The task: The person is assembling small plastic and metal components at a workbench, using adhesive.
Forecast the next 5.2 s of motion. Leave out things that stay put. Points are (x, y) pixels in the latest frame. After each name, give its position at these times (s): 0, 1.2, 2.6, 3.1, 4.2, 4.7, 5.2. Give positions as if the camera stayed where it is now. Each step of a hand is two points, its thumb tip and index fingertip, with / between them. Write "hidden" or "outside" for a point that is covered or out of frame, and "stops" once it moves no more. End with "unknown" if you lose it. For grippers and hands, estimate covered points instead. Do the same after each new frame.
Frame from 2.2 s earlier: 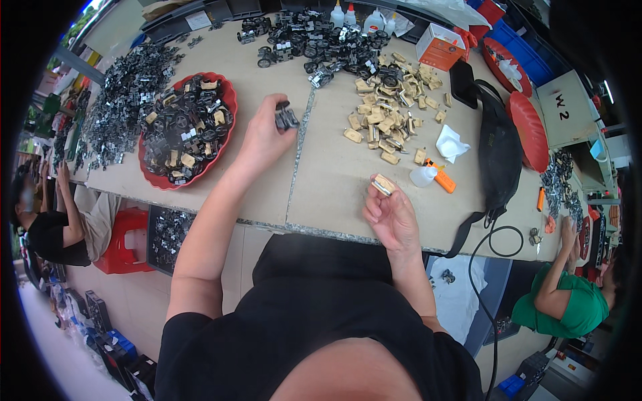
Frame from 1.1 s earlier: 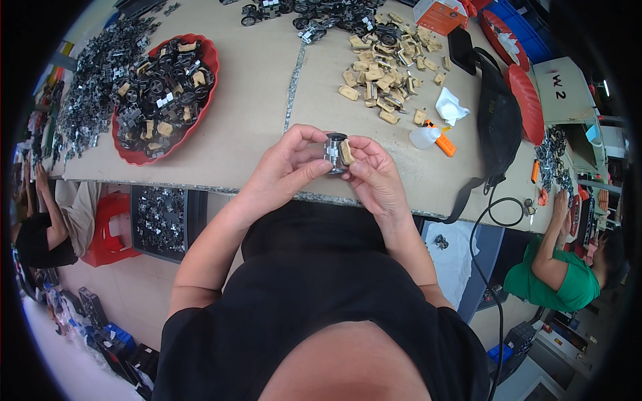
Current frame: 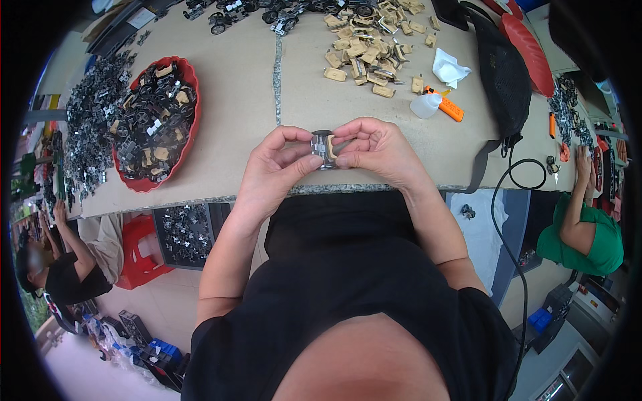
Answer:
black wheeled toy chassis: (321, 149) (316, 147) (311, 145) (311, 144) (316, 162) stops
tan plastic seat piece: (331, 148) (324, 148) (319, 145) (317, 142) (318, 156) stops
left hand: (318, 159)/(312, 138) (315, 160)/(308, 137) (315, 161)/(307, 132) (311, 156)/(302, 129) (307, 172)/(306, 153) (310, 170)/(309, 153) (311, 167)/(309, 153)
right hand: (340, 160)/(334, 137) (332, 159)/(328, 140) (329, 152)/(319, 139) (326, 149)/(314, 140) (330, 170)/(324, 153) stops

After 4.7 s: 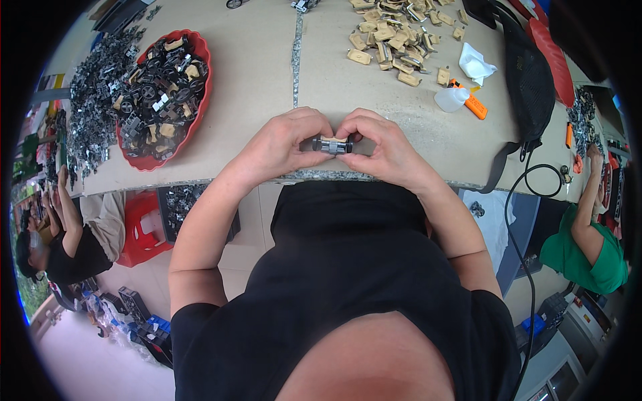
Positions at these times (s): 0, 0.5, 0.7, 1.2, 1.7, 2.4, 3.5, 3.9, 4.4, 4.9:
black wheeled toy chassis: (333, 146) (334, 145) (337, 139) (341, 139) (341, 137) (343, 145) (342, 122) (355, 122) (351, 126) (350, 126)
tan plastic seat piece: (334, 140) (335, 139) (338, 133) (347, 133) (346, 132) (343, 139) (338, 115) (355, 126) (352, 133) (351, 131)
left hand: (326, 154)/(326, 136) (327, 151)/(327, 137) (331, 146)/(328, 130) (331, 142)/(335, 127) (326, 140)/(332, 125) (332, 152)/(336, 136) (322, 141)/(329, 127) (335, 140)/(339, 114) (345, 137)/(346, 122) (344, 132)/(347, 119)
right hand: (347, 160)/(342, 138) (349, 157)/(344, 137) (348, 153)/(345, 132) (359, 135)/(349, 130) (357, 139)/(348, 130) (352, 156)/(351, 138) (361, 125)/(357, 101) (360, 127)/(355, 105) (358, 138)/(353, 103) (356, 139)/(350, 98)

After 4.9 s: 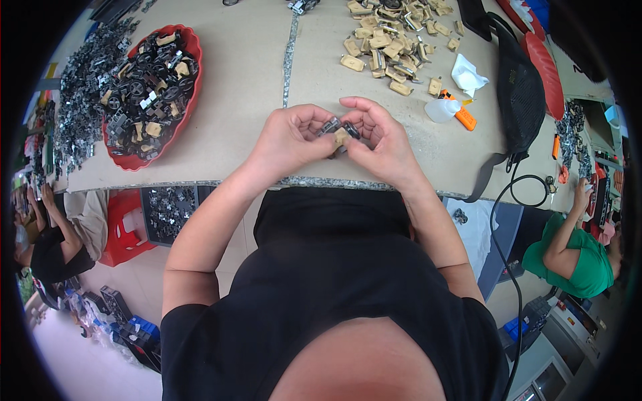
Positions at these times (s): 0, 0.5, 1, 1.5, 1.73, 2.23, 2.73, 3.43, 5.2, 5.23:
black wheeled toy chassis: (339, 132) (334, 156) (334, 149) (333, 146) (333, 145) (333, 147) (342, 121) (334, 122) hidden hidden
tan plastic seat piece: (340, 137) (332, 149) (335, 143) (333, 140) (333, 140) (335, 141) (342, 128) (337, 126) hidden hidden
tan plastic seat piece: (352, 63) (352, 63) (352, 63) (352, 63) (352, 63) (352, 63) (352, 63) (352, 63) (349, 96) (353, 101)
left hand: (333, 138)/(337, 125) (329, 137)/(339, 135) (320, 156)/(321, 138) (321, 154)/(325, 137) (319, 151)/(324, 134) (318, 148)/(322, 133) (323, 146)/(338, 128) (337, 137)/(339, 108) (341, 85)/(351, 85) (343, 88)/(354, 91)
right hand: (344, 146)/(341, 104) (346, 162)/(341, 137) (341, 161)/(342, 142) (340, 157)/(343, 140) (341, 156)/(341, 138) (340, 157)/(339, 135) (350, 129)/(345, 112) (347, 133)/(345, 105) (436, 119)/(435, 100) (434, 118)/(428, 98)

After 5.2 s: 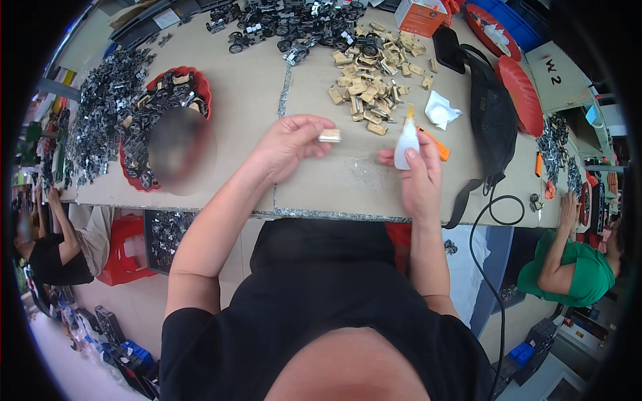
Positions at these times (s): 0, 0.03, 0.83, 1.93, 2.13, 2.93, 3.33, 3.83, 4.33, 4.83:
small white glue bottle: (406, 146) (400, 147) (395, 134) (379, 153) (377, 156) (379, 155) (413, 137) (410, 141) stops
tan plastic seat piece: (329, 135) (332, 140) (328, 142) (332, 149) (330, 150) (328, 148) (330, 149) (352, 154) (363, 159) (373, 152)
left hand: (324, 126)/(332, 126) (325, 128)/(335, 130) (316, 136)/(326, 136) (319, 140)/(329, 141) (320, 139)/(329, 142) (316, 139)/(325, 140) (317, 141)/(327, 142) (340, 142)/(351, 146) (356, 144)/(364, 148) (302, 54)/(290, 41)
right hand: (405, 149)/(406, 132) (403, 149)/(398, 131) (402, 135)/(403, 122) (375, 157)/(384, 143) (373, 158)/(383, 144) (374, 158)/(385, 144) (404, 139)/(422, 128) (420, 155)/(429, 144) (384, 158)/(353, 148) (395, 157)/(361, 142)

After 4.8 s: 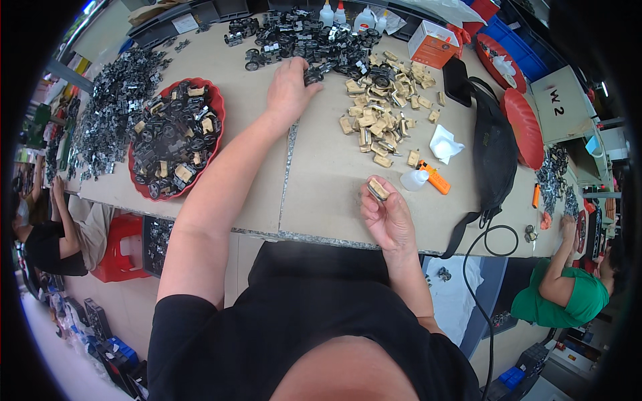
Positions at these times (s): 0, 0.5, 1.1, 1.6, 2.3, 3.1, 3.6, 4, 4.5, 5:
tan plastic seat piece: (378, 189) (367, 185) (351, 196) (340, 196) (337, 198) (330, 199) (322, 199) (322, 198) (322, 198) (320, 207)
black wheeled toy chassis: (314, 74) (331, 192) (333, 199) (330, 194) (329, 200) (324, 201) (317, 199) (317, 198) (317, 197) (318, 213)
left hand: (317, 82)/(306, 68) (320, 186)/(339, 168) (327, 209)/(330, 187) (324, 212)/(321, 183) (321, 213)/(319, 195) (314, 207)/(321, 185) (308, 205)/(313, 184) (309, 204)/(313, 184) (310, 206)/(308, 185) (307, 217)/(311, 203)
right hand: (399, 195)/(368, 177) (378, 191)/(364, 176) (361, 204)/(354, 181) (346, 207)/(347, 187) (342, 209)/(343, 189) (335, 208)/(337, 190) (329, 206)/(329, 189) (330, 203)/(329, 186) (317, 217)/(320, 196) (327, 225)/(329, 209)

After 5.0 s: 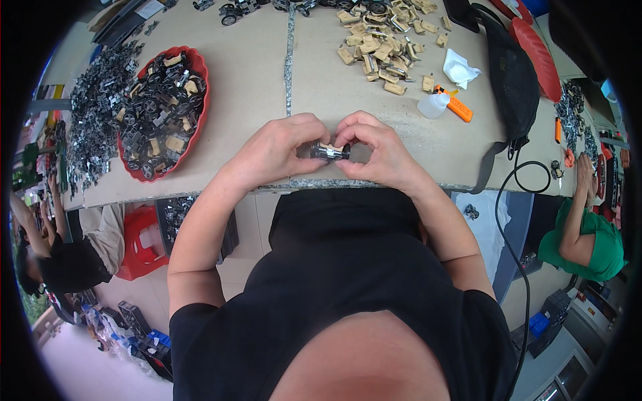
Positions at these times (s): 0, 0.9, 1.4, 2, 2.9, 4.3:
small white glue bottle: (433, 105) (433, 105) (433, 105) (433, 105) (433, 105) (406, 99)
tan plastic seat piece: (332, 146) (335, 149) (331, 131) (340, 147) (176, 114) hidden
black wheeled toy chassis: (330, 152) (335, 155) (334, 136) (342, 143) (172, 120) hidden
tan plastic seat piece: (346, 56) (346, 56) (346, 56) (346, 56) (346, 56) (336, 107)
left hand: (319, 160)/(321, 143) (326, 159)/(327, 148) (316, 153)/(321, 145) (334, 147)/(334, 131) (174, 122)/(156, 110) (328, 108)/(335, 95)
right hand: (343, 166)/(342, 147) (344, 166)/(343, 149) (346, 139)/(341, 125) (342, 145)/(338, 127) (371, 146)/(364, 130) (415, 101)/(410, 88)

